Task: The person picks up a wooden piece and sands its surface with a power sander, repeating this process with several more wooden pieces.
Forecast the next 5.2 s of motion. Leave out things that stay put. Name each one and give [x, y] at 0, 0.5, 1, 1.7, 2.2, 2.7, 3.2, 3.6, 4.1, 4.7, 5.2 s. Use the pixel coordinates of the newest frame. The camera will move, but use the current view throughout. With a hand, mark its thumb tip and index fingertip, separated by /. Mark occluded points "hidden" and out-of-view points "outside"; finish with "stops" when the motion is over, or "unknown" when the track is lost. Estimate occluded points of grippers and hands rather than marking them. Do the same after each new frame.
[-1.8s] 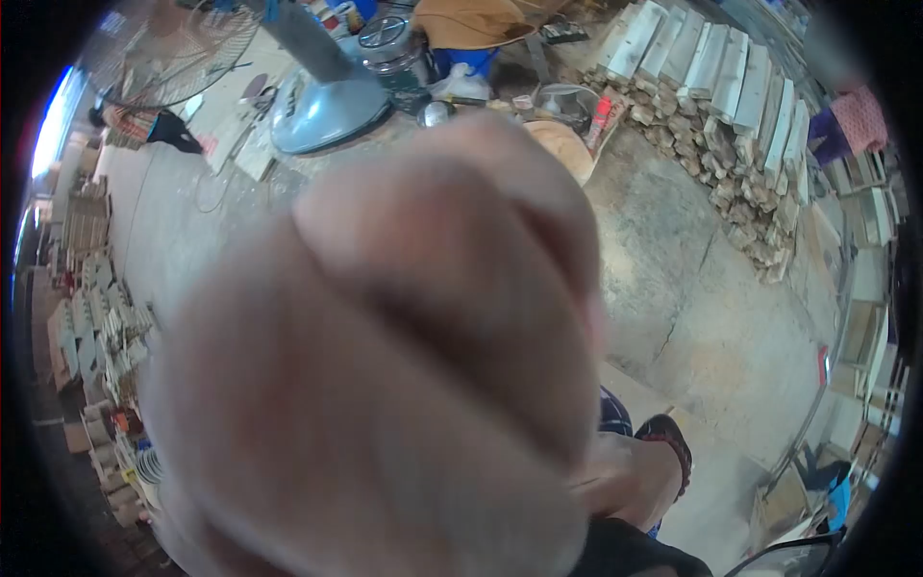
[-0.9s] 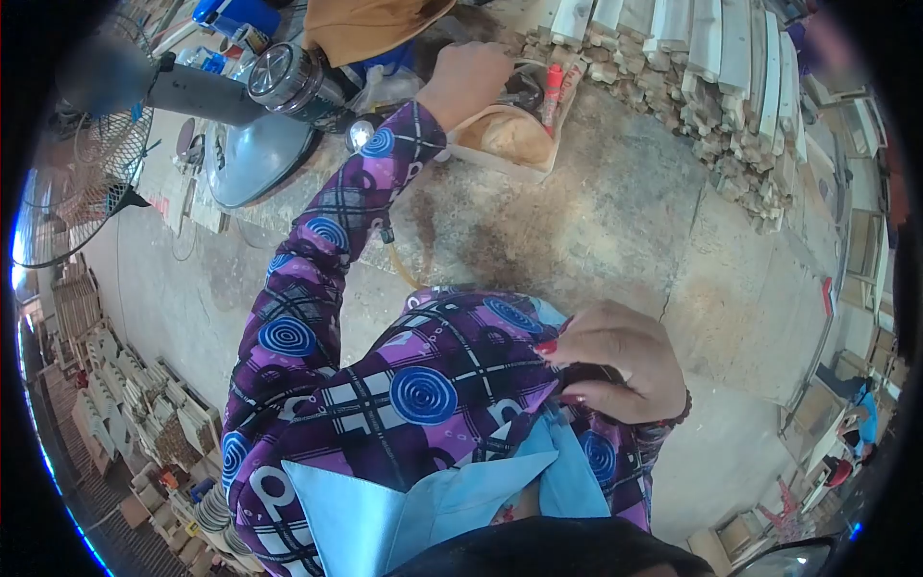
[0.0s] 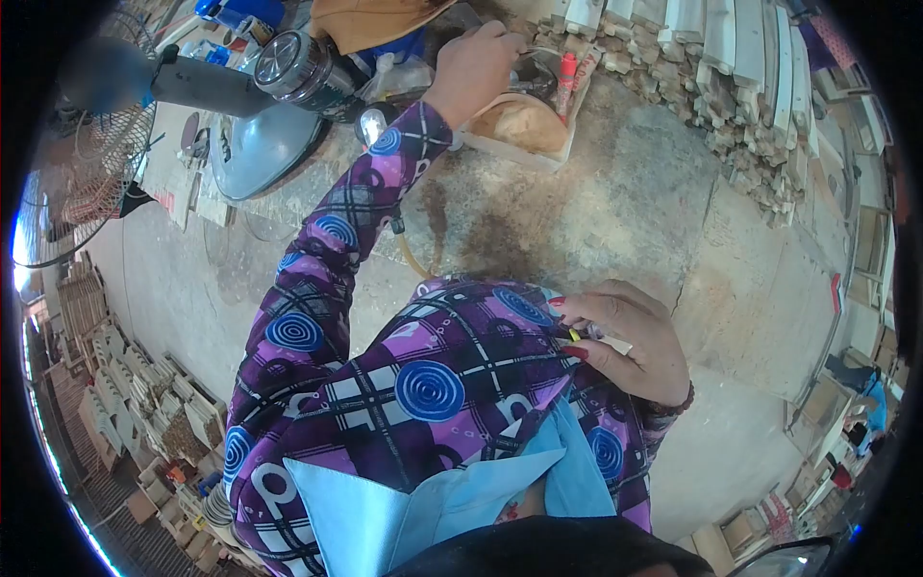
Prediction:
pneumatic sander with orange pad: [375, 125] [375, 125] [375, 125] [384, 144] [560, 247] [632, 268] [645, 270] [658, 266] [671, 264] [654, 269] [616, 261]
left hand: [511, 56]/[519, 48] [519, 51]/[523, 40] [485, 60]/[475, 48] [385, 161]/[372, 154] [556, 303]/[552, 255] [606, 318]/[638, 300] [606, 311]/[622, 277] [626, 304]/[652, 284] [656, 290]/[676, 262] [633, 286]/[633, 266] [579, 305]/[579, 279]
right hand: [569, 354]/[559, 305] [572, 357]/[564, 312] [575, 352]/[567, 308] [565, 341]/[551, 303] [633, 326]/[624, 304] [646, 281]/[656, 256] [630, 289]/[649, 255] [637, 286]/[660, 253] [647, 277]/[670, 243] [641, 277]/[661, 247] [625, 273]/[640, 240]

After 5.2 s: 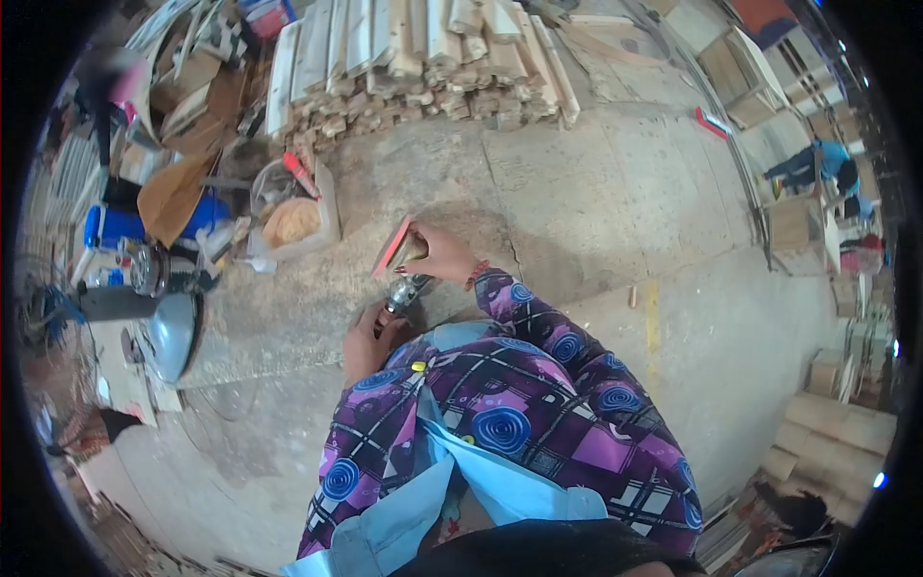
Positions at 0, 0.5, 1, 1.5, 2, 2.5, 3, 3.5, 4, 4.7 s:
pneumatic sander with orange pad: [405, 265] [392, 282] [381, 288] [370, 293] [380, 292] [383, 292] [382, 292] [385, 295] [381, 292] [378, 293]
curved pale wooden piece: hidden hidden hidden [440, 23] [487, 28] [542, 87] [549, 97] [572, 113] [586, 243] [528, 303]
left hand: [399, 322]/[384, 301] [383, 344]/[366, 323] [376, 367]/[355, 339] [360, 366]/[346, 338] [362, 369]/[350, 346] [363, 371]/[350, 346] [363, 372]/[350, 350] [365, 371]/[352, 346] [364, 316]/[345, 288] [388, 334]/[364, 306]
right hand: [402, 268]/[406, 233] [564, 125]/[572, 120] [536, 117]/[549, 106] [401, 60]/[401, 40] [505, 62]/[501, 41] [536, 103]/[532, 85] [557, 118]/[553, 111] [589, 178]/[584, 145] [621, 320]/[607, 277] [589, 341]/[570, 332]

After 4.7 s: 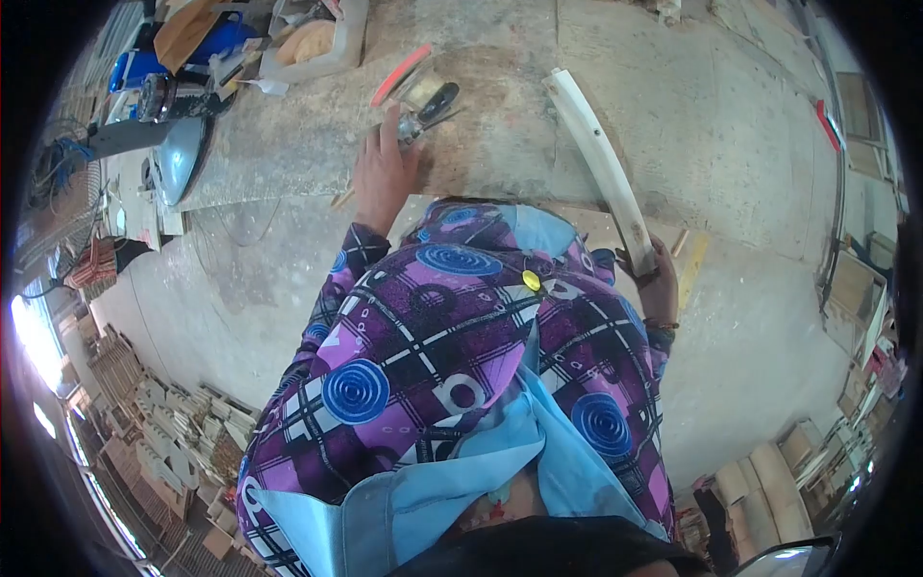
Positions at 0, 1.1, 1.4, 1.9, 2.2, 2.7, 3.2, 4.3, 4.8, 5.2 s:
pneumatic sander with orange pad: [418, 95] [488, 128] [490, 134] [487, 131] [511, 101] [636, 119] [666, 127] [609, 80] [620, 75] [634, 70]
curved pale wooden piece: [606, 170] [638, 151] [628, 149] [655, 160] [678, 160] [702, 161] [707, 167] [699, 172] [699, 169] [708, 172]
left hand: [419, 146]/[397, 107] [462, 157]/[444, 100] [478, 151]/[486, 90] [482, 147]/[495, 86] [510, 118]/[486, 58] [636, 130]/[617, 66] [676, 141]/[680, 95] [612, 83]/[611, 30] [626, 74]/[637, 33] [642, 74]/[660, 35]
right hand: [660, 250]/[643, 228] [642, 227]/[667, 210] [636, 226]/[654, 217] [650, 229]/[667, 221] [678, 237]/[691, 215] [711, 219]/[729, 191] [710, 206]/[725, 181] [706, 220]/[722, 196] [689, 197]/[706, 174] [699, 198]/[716, 176]

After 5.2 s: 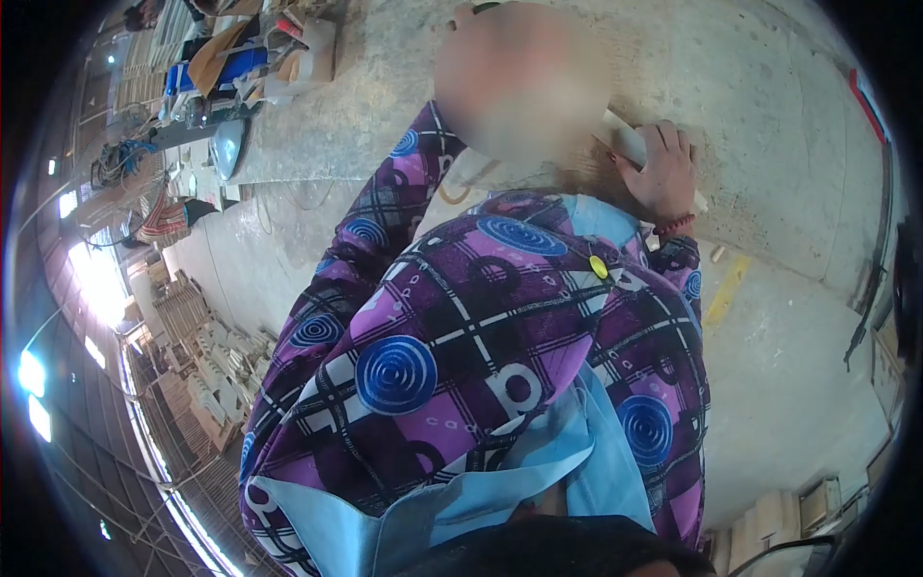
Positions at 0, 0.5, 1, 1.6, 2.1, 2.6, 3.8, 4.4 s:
pneumatic sander with orange pad: [505, 49] [500, 46] [510, 54] [509, 50] [612, 90] [496, 69] [618, 134] [581, 112]
curved pale wooden piece: [611, 128] [617, 129] [617, 129] [618, 125] [611, 105] [615, 109] [602, 116] [605, 116]
left hand: [519, 49]/[522, 9] [507, 48]/[506, 6] [515, 54]/[515, 13] [511, 54]/[512, 11] [621, 120]/[646, 94] [499, 85]/[504, 41] [596, 152]/[644, 144] [560, 131]/[606, 111]
right hand: [620, 158]/[639, 133] [626, 158]/[643, 133] [630, 160]/[647, 136] [633, 161]/[650, 135] [667, 175]/[685, 147] [655, 166]/[679, 141] [661, 186]/[688, 163] [667, 183]/[691, 158]

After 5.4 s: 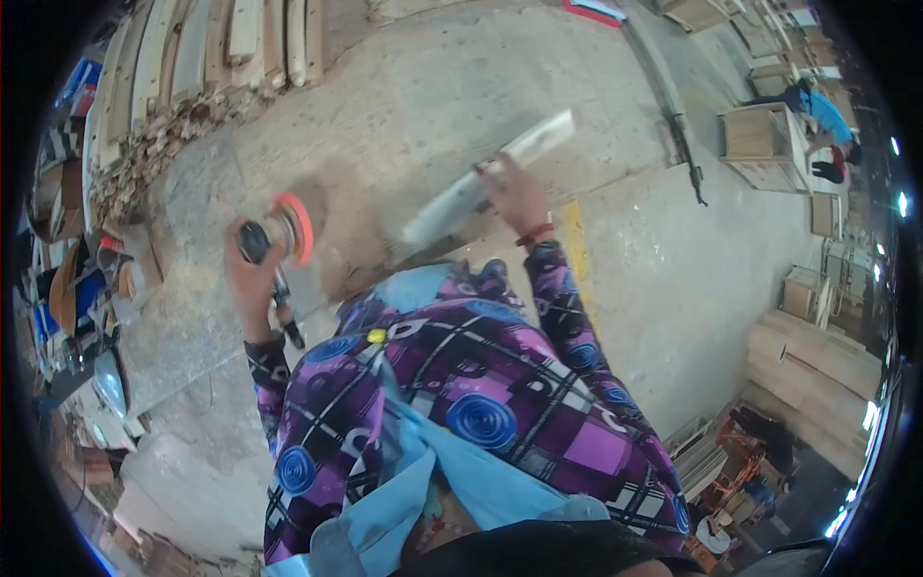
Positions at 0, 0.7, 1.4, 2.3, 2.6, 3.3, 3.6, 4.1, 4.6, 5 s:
pneumatic sander with orange pad: [274, 234] [175, 241] [182, 231] [355, 181] [382, 169] [433, 135] [396, 135] [430, 144] [426, 140] [420, 144]
curved pale wooden piece: [487, 179] [557, 172] [534, 173] [502, 177] [511, 188] [495, 188] [475, 190] stops
left hand: [276, 244]/[244, 219] [173, 239]/[165, 260] [180, 229]/[168, 250] [357, 189]/[337, 149] [384, 178]/[363, 137] [436, 148]/[436, 104] [409, 150]/[405, 105] [429, 159]/[435, 113] [426, 156]/[428, 107] [420, 159]/[421, 112]
right hand: [479, 174]/[490, 157] [546, 189]/[551, 173] [533, 207]/[530, 191] [525, 205]/[506, 173] [516, 211]/[528, 179] [494, 203]/[501, 175] [478, 204]/[485, 174] stops

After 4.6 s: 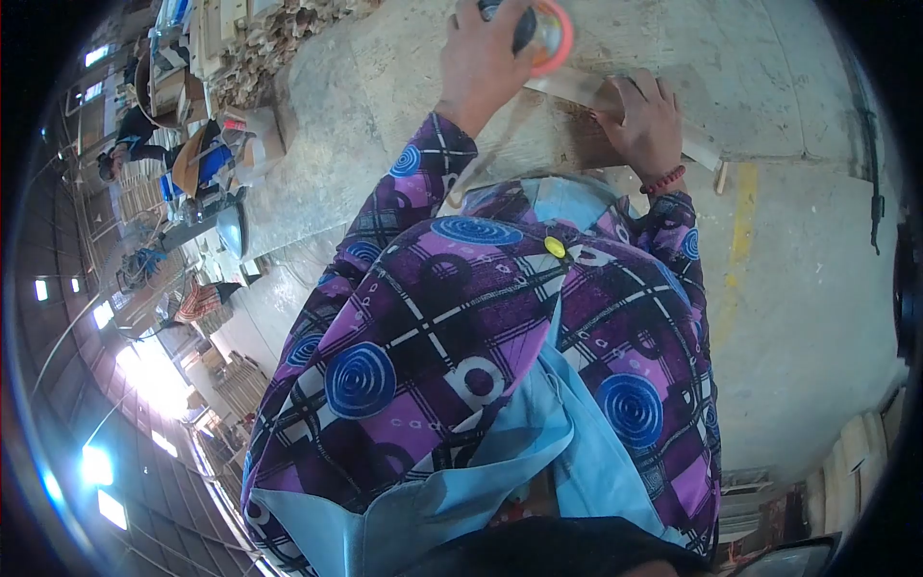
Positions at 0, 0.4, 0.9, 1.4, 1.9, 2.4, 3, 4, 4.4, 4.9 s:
pneumatic sander with orange pad: [528, 32] [522, 35] [477, 34] [473, 93] [523, 102] [549, 105] [503, 105] [427, 145] [455, 130] [480, 95]
curved pale wooden piece: [611, 98] [608, 99] [603, 93] [600, 92] [600, 95] [601, 93] [598, 91] [613, 94] [651, 91] [669, 82]
left hand: [530, 49]/outside [525, 52]/[520, 2] [486, 45]/[475, 3] [481, 106]/[468, 58] [523, 125]/[539, 74] [543, 128]/[566, 80] [499, 123]/[517, 71] [434, 164]/[404, 107] [456, 150]/[430, 94] [479, 112]/[461, 67]
right hand: [602, 110]/[612, 79] [603, 113]/[612, 80] [606, 115]/[615, 78] [640, 128]/[658, 94] [638, 130]/[659, 97] [639, 128]/[657, 96] [635, 121]/[653, 89] [587, 114]/[563, 71] [619, 96]/[590, 63] [698, 111]/[715, 77]

